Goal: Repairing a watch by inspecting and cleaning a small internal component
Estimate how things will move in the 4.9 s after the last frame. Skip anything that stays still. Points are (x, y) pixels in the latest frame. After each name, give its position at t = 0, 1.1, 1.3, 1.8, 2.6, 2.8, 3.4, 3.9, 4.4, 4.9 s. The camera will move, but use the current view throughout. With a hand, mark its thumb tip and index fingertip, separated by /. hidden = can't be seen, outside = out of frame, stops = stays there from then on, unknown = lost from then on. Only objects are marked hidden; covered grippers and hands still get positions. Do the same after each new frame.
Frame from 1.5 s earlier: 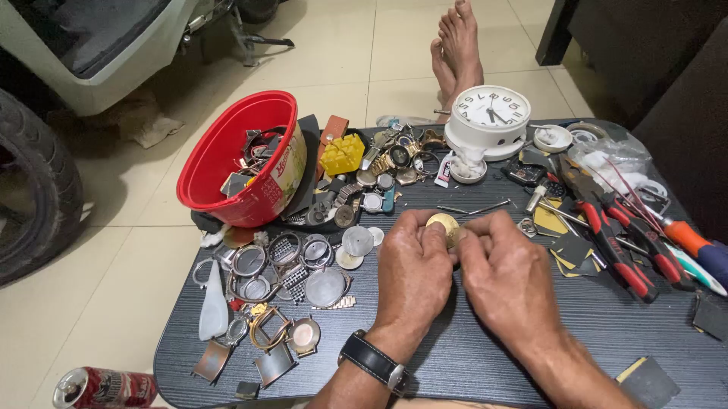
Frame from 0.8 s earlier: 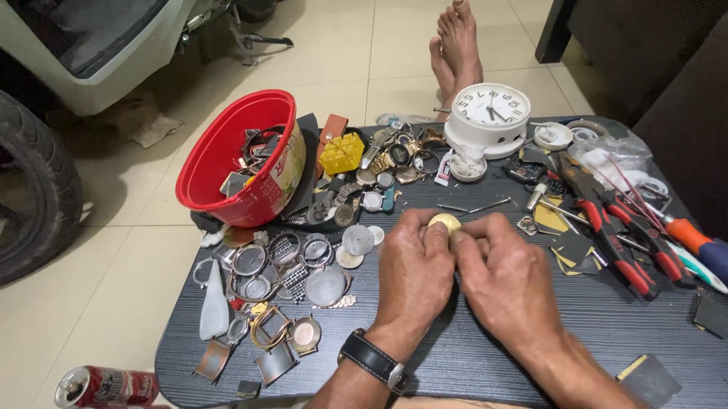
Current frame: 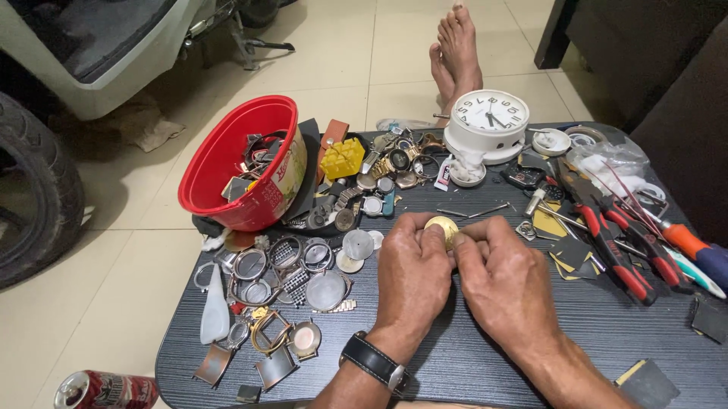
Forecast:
left hand: (434, 231)/(440, 223) (435, 230)/(441, 223) (437, 230)/(442, 223) (439, 232)/(444, 225) (454, 233)/(459, 239) (445, 223)/(449, 225) (431, 225)/(433, 226) (440, 232)/(440, 219) (440, 233)/(441, 223) (442, 233)/(446, 227)
right hand: (463, 245)/(465, 247) (464, 243)/(466, 245) (464, 243)/(464, 244) (467, 240)/(468, 242) (470, 233)/(470, 228) (467, 234)/(470, 221) (470, 235)/(468, 240) (462, 239)/(462, 246) stops

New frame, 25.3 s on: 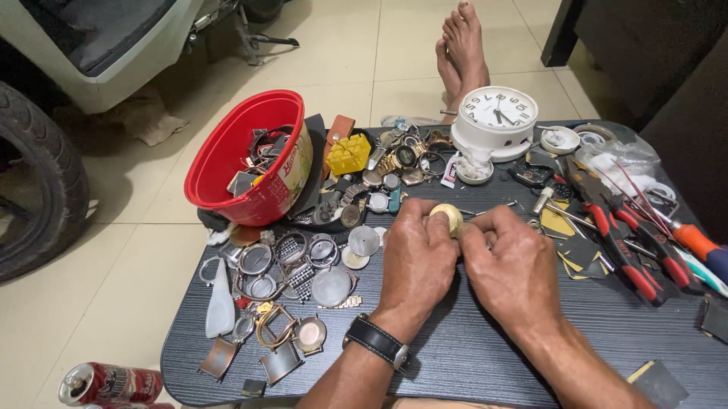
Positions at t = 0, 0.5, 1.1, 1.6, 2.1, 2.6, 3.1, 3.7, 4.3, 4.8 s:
left hand: (436, 217)/(442, 212) (441, 221)/(446, 214) (443, 221)/(447, 217) (443, 220)/(447, 216) (441, 223)/(449, 219) (439, 222)/(452, 216) (441, 223)/(438, 193) (440, 221)/(441, 198) (442, 226)/(445, 213) (447, 222)/(449, 219)
right hand: (471, 233)/(464, 243) (475, 227)/(467, 236) (469, 231)/(462, 237) (467, 232)/(462, 238) (471, 227)/(465, 233) (469, 231)/(460, 233) (476, 226)/(475, 223) (472, 236)/(474, 241) (476, 231)/(476, 239) (467, 234)/(471, 245)

